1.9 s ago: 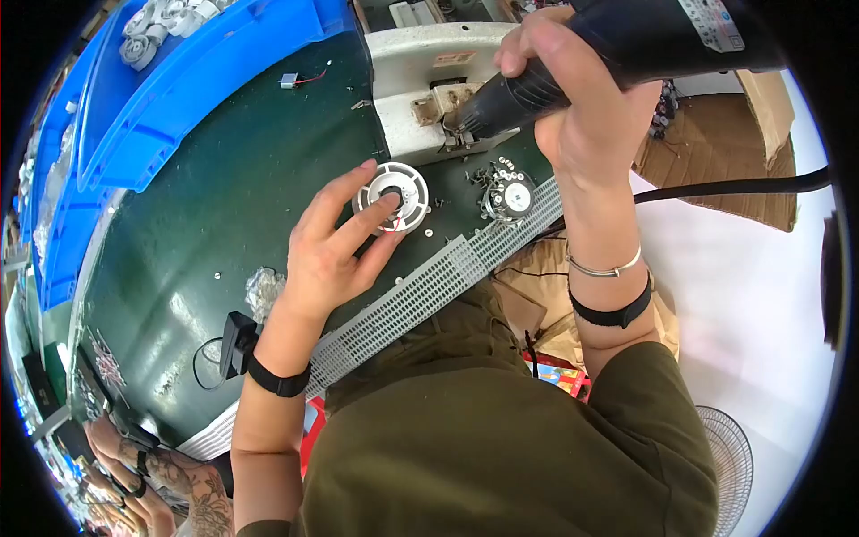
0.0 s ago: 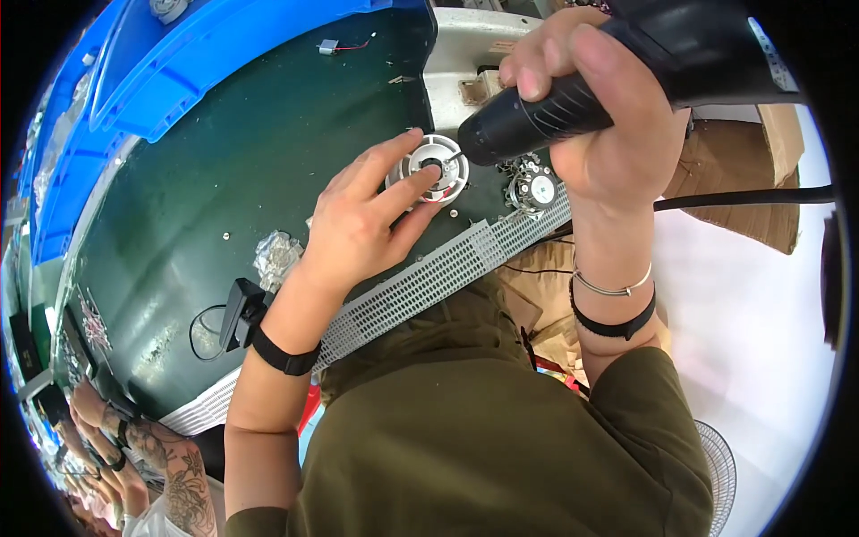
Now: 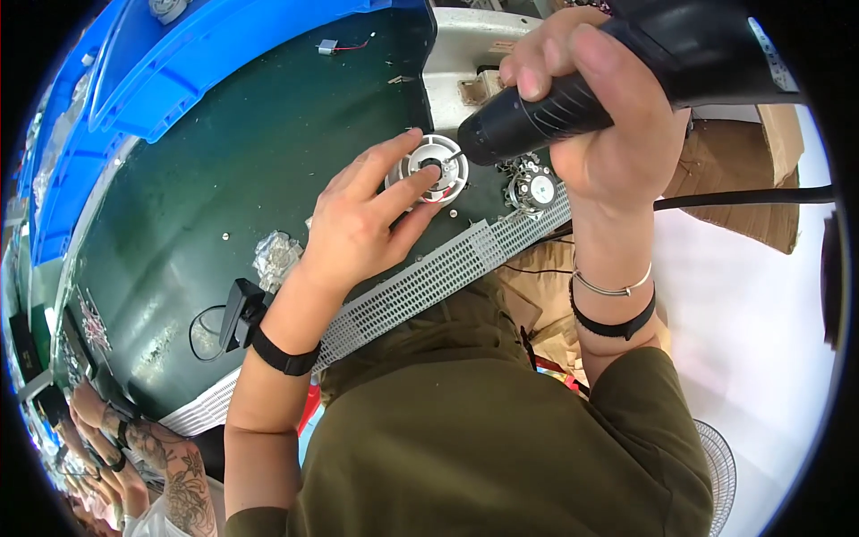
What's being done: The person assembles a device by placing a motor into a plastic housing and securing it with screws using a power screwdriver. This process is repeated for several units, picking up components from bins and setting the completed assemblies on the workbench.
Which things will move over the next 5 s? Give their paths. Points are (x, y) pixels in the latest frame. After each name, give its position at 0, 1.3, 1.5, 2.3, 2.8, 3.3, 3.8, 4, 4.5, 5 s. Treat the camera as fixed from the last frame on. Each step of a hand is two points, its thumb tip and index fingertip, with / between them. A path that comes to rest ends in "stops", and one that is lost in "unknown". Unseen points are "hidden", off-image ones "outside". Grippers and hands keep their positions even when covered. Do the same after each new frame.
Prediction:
black power screwdriver: (638, 74) (506, 28) outside outside hidden hidden hidden hidden hidden hidden
round white plastic housing: (435, 169) (427, 174) (299, 145) hidden hidden (117, 266) stops
round white plastic housing: hidden hidden hidden hidden hidden (276, 220) (296, 201) (332, 188) (431, 164) (411, 181)
small motor with red wires: (327, 47) (327, 47) (327, 47) (327, 47) (327, 47) (343, 71) (368, 114) (383, 140) (458, 151) (440, 159)
left hand: (430, 203)/(430, 176) (426, 201)/(421, 173) (317, 165)/(280, 142) outside unknown
right hand: (545, 32)/outside (418, 79)/(438, 32) outside (519, 0)/outside outside (325, 62)/(332, 57) (340, 108)/(333, 101) (389, 160)/(366, 118) (472, 169)/(455, 134) (452, 184)/(437, 173)

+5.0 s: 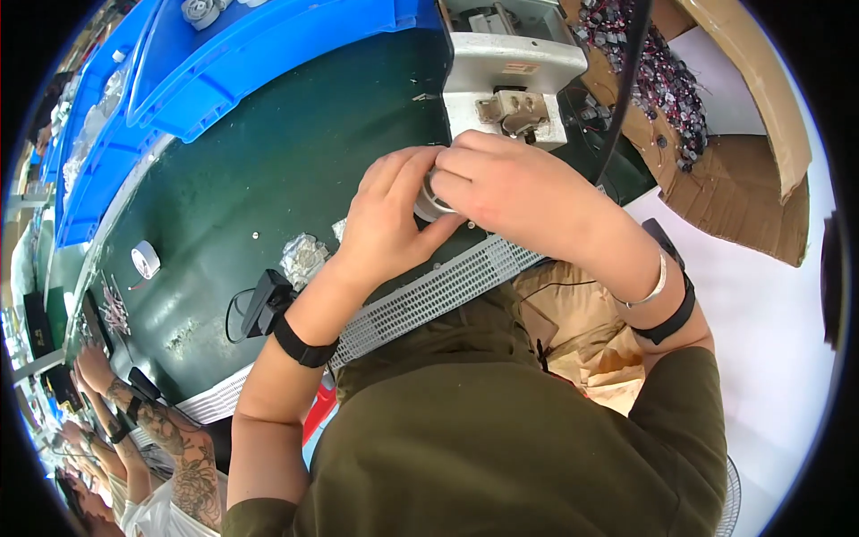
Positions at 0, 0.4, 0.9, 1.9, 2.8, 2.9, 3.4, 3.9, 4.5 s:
black power screwdriver: outside outside outside (623, 23) (656, 79) (652, 75) (647, 81) (643, 83) (668, 125)
round white plastic housing: (432, 196) (444, 182) (444, 181) (451, 195) (450, 185) stops
small motor with red wires: (459, 177) (450, 183) (443, 189) (448, 210) (440, 197) (441, 196) (441, 197) (442, 197) (447, 190)
left hand: (456, 217)/(440, 149) (451, 222)/(433, 148) (451, 223)/(447, 191) (448, 246)/(445, 216) (445, 230)/(443, 194) (445, 231)/(444, 194) unknown
right hand: (470, 200)/(456, 190) outside unknown

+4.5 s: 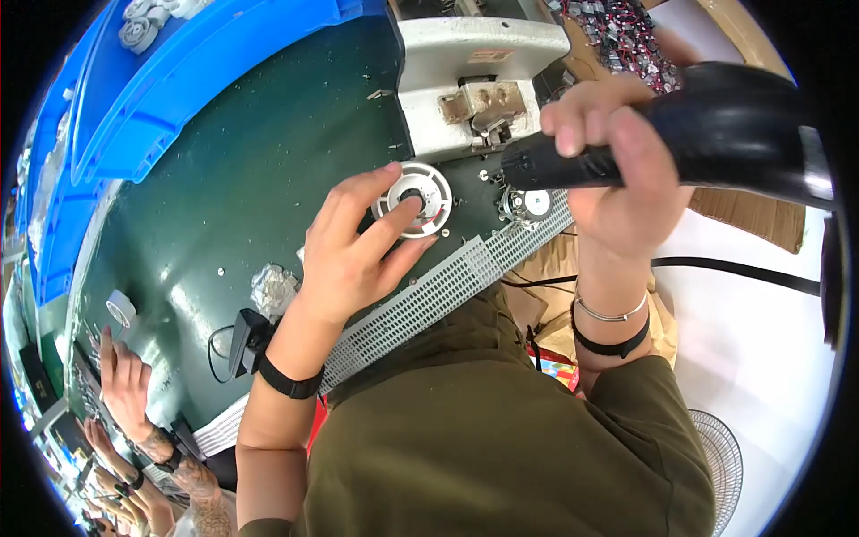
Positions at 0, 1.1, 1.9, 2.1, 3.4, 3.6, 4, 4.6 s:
black power screwdriver: (678, 138) (614, 93) (594, 85) (625, 64) hidden hidden hidden hidden
round white plastic housing: (415, 200) (412, 199) (409, 202) (415, 197) (128, 314) stops
handful of small wired motors: hidden hidden hidden hidden (481, 15) (481, 14) outside (479, 13)
left hand: (422, 236)/(413, 204) (428, 232)/(417, 204) (430, 235)/(418, 204) (428, 230)/(415, 200) (160, 304)/(127, 309) (161, 306)/(132, 311) (164, 312)/(142, 313) (165, 310)/(148, 312)
right hand: (604, 113)/(624, 19) (452, 63)/outside (438, 116)/(450, 65) (446, 105)/(450, 52) (489, 101)/(496, 36) (465, 69)/outside (457, 58)/outside (480, 69)/(463, 5)

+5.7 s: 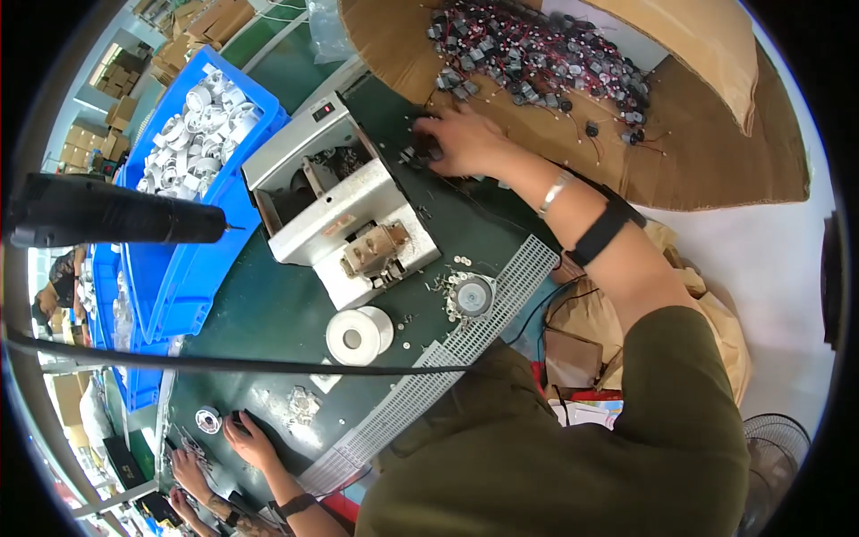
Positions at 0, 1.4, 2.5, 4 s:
handful of small wired motors: (425, 145) (593, 82) (249, 317) (249, 317)
left hand: (240, 415)/(229, 417) (235, 408)/(218, 410) (238, 412)/(223, 407) (203, 183)/(211, 163)

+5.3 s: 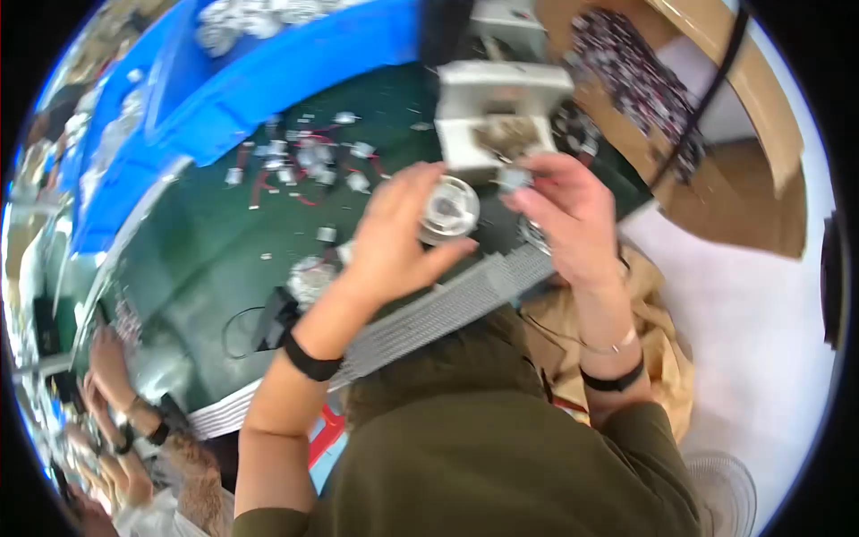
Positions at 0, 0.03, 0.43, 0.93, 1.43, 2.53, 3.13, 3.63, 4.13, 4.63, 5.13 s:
black power screwdriver: (446, 27) (446, 27) (446, 27) (446, 27) outside (597, 92) (644, 115) (595, 97) (588, 96) (582, 100) (552, 71)
round white plastic housing: (448, 209) (448, 207) (449, 215) (449, 212) (467, 210) (448, 213) stops
small motor with red wires: (514, 179) (508, 181) (451, 211) (449, 213) hidden (444, 212) (448, 212) stops
left hand: (469, 245)/(454, 181) (463, 239)/(448, 176) (458, 239)/(443, 178) (457, 253)/(446, 166) (461, 244)/(466, 207) (447, 240)/(446, 211) (452, 242)/(449, 212) (461, 241)/(456, 213) unknown
right hand: (518, 199)/(518, 163) (512, 201)/(514, 164) (468, 218)/(456, 195) (481, 229)/(447, 186) outside (568, 53)/(582, 18) (589, 101)/(583, 84) (508, 65)/(522, 5) (493, 63)/(507, 10) (459, 95)/(481, 34) (462, 80)/(462, 85)

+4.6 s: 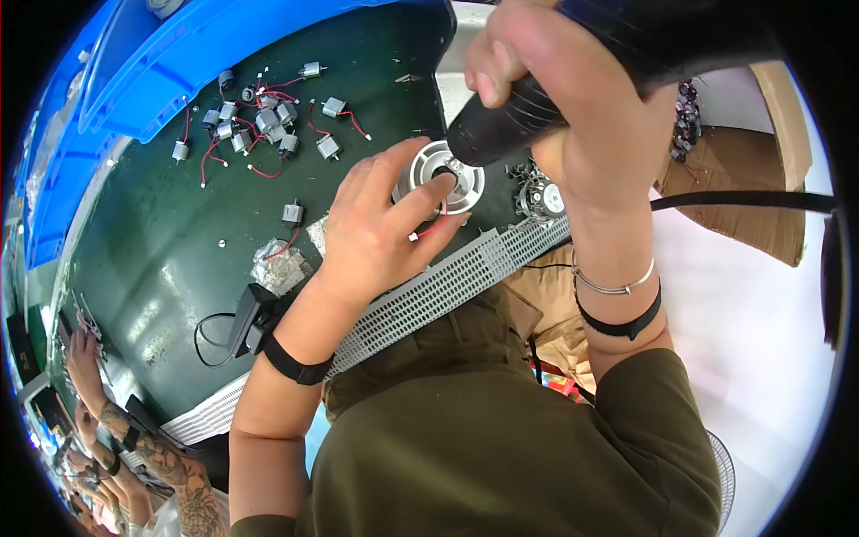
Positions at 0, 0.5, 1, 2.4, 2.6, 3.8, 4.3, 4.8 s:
black power screwdriver: (604, 60) (582, 23) hidden hidden hidden hidden hidden hidden
round white plastic housing: (447, 177) (442, 178) (124, 254) hidden hidden hidden hidden hidden
round white plastic housing: hidden hidden hidden outside (248, 59) (434, 179) (438, 184) (438, 177)
small motor with red wires: (444, 179) (440, 179) (123, 250) hidden hidden hidden hidden hidden
small motor with red wires: (293, 213) (293, 213) hidden hidden (384, 158) (446, 177) (439, 184) (439, 176)
left hand: (448, 214)/(444, 183) (448, 217)/(437, 186) (136, 253)/(104, 251) outside (264, 103)/(257, 20) (428, 214)/(437, 134) (426, 217)/(440, 136) (417, 215)/(423, 120)
right hand: (487, 32)/outside (512, 8)/(503, 16) (296, 259)/(264, 242) (344, 250)/(337, 213) (389, 182)/(391, 143) (465, 184)/(445, 170) (467, 180)/(448, 178) (482, 160)/(444, 144)

